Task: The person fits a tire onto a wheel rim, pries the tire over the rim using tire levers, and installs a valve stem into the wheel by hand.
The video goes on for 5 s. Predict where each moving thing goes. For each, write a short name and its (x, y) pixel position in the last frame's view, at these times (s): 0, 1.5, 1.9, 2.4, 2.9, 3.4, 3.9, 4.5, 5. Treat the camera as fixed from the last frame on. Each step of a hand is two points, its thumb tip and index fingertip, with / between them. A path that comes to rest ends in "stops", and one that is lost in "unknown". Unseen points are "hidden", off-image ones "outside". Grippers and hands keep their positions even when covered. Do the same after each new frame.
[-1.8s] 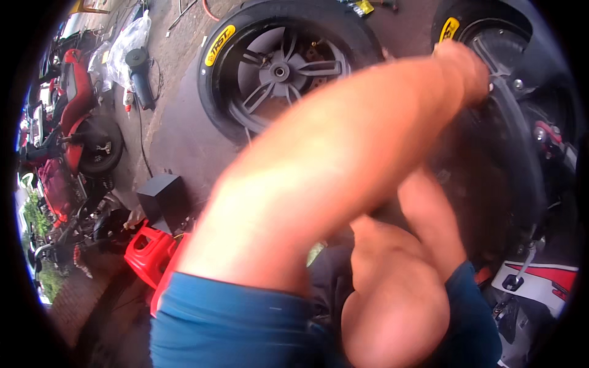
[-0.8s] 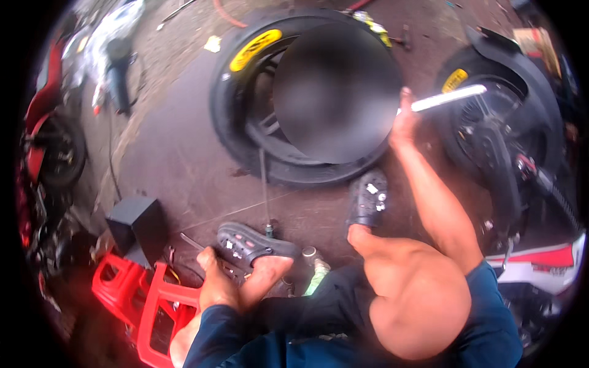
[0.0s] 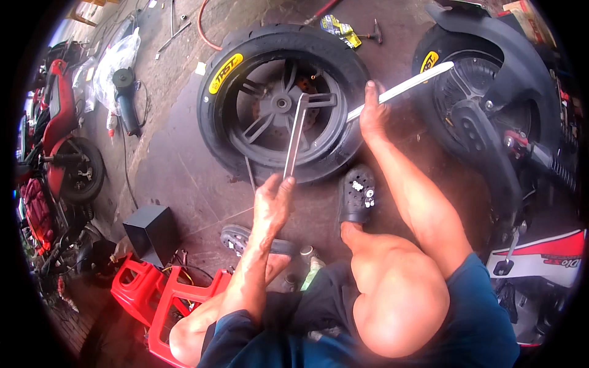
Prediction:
flat steel tire lever: (400, 89) (398, 94) (385, 72) (397, 156) (412, 104) (396, 99) (406, 149) (237, 142) (263, 125)
flat steel tire lever: (294, 143) hidden hidden (383, 25) (370, 24) (361, 23) (362, 35) (373, 33) (378, 31)
left hand: (291, 179)/(285, 178) (429, 68)/(414, 63) (448, 1)/outside outside/(436, 3) outside/(447, 5) (386, 117)/(384, 105) (397, 156)/(390, 149) (233, 123)/(254, 125) (253, 125)/(264, 115)
right hand: (371, 81)/(371, 80) (378, 85)/(379, 87) (352, 77)/(363, 76) (374, 125)/(363, 130) (339, 38)/(354, 31) (336, 33)/(337, 41) (345, 30)/(341, 37) (349, 25)/(345, 35) (355, 28)/(349, 31)

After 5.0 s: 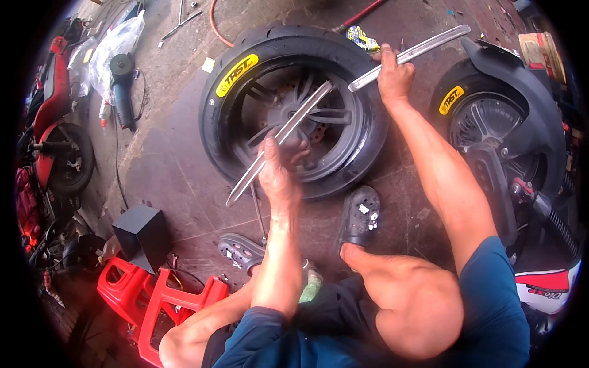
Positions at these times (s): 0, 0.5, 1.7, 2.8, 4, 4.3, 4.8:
flat steel tire lever: (279, 140) (292, 135) hidden hidden (285, 137) (309, 131) (314, 124)
flat steel tire lever: (409, 54) (406, 56) hidden (376, 141) (391, 22) stops
left hand: (269, 139)/(280, 128) (299, 118)/(297, 109) (408, 7)/(402, 8) outside/(411, 0) (270, 174)/(259, 174) (308, 166)/(297, 162) (314, 149)/(318, 155)
right hand: (385, 47)/(378, 49) (381, 52)/(376, 46) (357, 49)/(358, 65) (336, 64)/(361, 54) (349, 40)/(355, 45) (348, 41)/(354, 44) unknown

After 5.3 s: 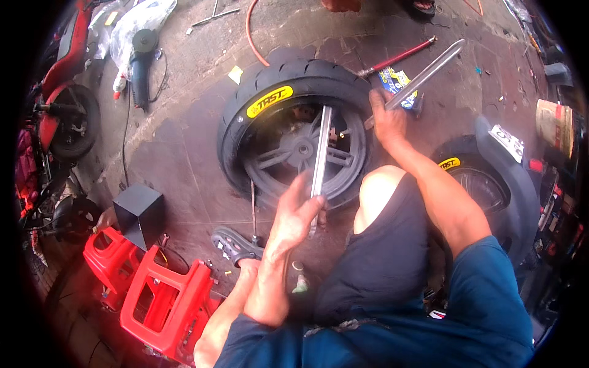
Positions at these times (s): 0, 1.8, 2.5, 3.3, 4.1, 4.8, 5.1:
flat steel tire lever: (320, 167) hidden (375, 52) (345, 36) (398, 47) (418, 67) (410, 58)
flat steel tire lever: (416, 83) (393, 62) (396, 66) (286, 143) (321, 140) (324, 155) (305, 157)
left hand: (321, 198)/(316, 174) outside/(432, 12) (452, 3)/(425, 12) outside (290, 119)/(300, 101) (288, 184)/(280, 182) (295, 194)/(296, 204)
right hand: (375, 90)/(378, 90) (366, 85)/(373, 94) (371, 87)/(366, 72) (303, 132)/(332, 102) (343, 73)/(360, 64) (353, 79)/(368, 71) (349, 74)/(362, 66)

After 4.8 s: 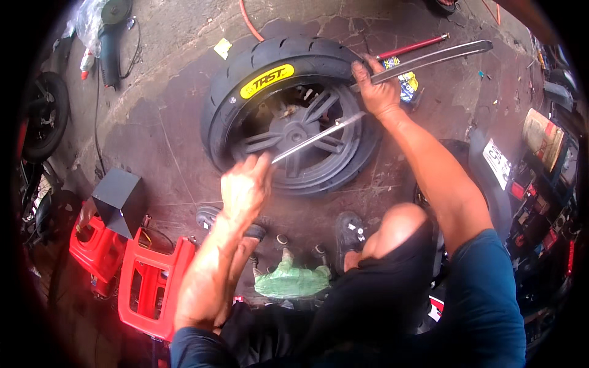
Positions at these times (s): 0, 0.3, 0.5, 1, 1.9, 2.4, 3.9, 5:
flat steel tire lever: (423, 63) (416, 53) (417, 50) (413, 43) (403, 45) (403, 47) (378, 50) (362, 54)
flat steel tire lever: (313, 140) (289, 135) (287, 128) (294, 124) (296, 126) (299, 125) hidden (365, 80)
left hand: (275, 171)/(266, 168) (280, 175)/(279, 183) (284, 167)/(284, 176) (293, 162)/(292, 168) (296, 163)/(303, 169) (298, 157)/(307, 166) (432, 131)/(410, 135) (497, 21)/(487, 24)
right hand: (352, 62)/(366, 52) (349, 57)/(361, 47) (350, 57)/(362, 46) (347, 54)/(355, 46) (347, 51)/(354, 45) (349, 51)/(354, 50) (347, 51)/(352, 54) (349, 47)/(356, 61)

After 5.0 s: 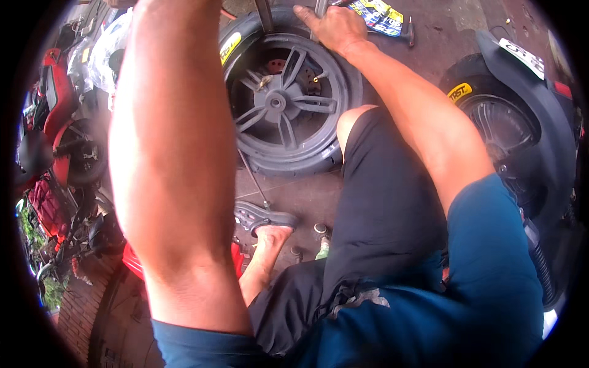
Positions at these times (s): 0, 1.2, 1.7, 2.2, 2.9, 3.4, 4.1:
flat steel tire lever: (320, 9) (274, 90) (278, 110) (289, 102) (269, 122) (267, 109) (270, 117)
flat steel tire lever: (264, 15) outside outside outside outside outside outside
right hand: (304, 9)/(329, 21) (323, 70)/(323, 65) (247, 34)/(264, 7) (255, 13)/(265, 6) (260, 8)/(272, 1) stops

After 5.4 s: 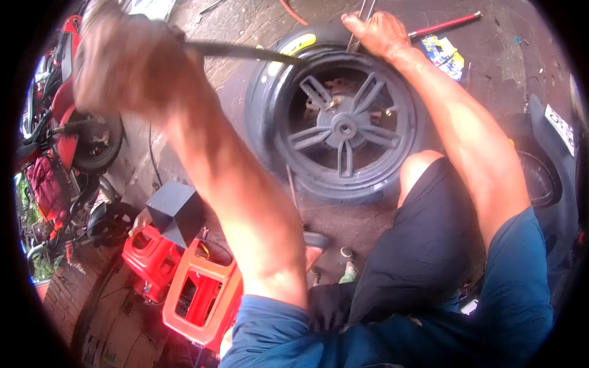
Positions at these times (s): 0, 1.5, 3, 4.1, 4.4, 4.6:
black tire on gray spoked wheel rim: (339, 116) (339, 116) (339, 116) (348, 117) (411, 275) (303, 219)
flat steel tire lever: (225, 51) (199, 49) (183, 231) (237, 199) stops
flat steel tire lever: (364, 17) (380, 10) (191, 234) (232, 229) stops
long screwdriver with dark handle: (293, 189) (293, 189) (204, 225) (245, 248) (257, 254) (257, 254)
left hand: (138, 13)/(129, 4) (140, 22)/(150, 19) (180, 197)/(187, 198) (251, 165)/(271, 152) unknown
right hand: (343, 17)/(358, 21) (359, 15)/(380, 22) (302, 223)/(313, 204) (306, 195)/(331, 141) outside/(249, 340) (229, 318)/(239, 250)

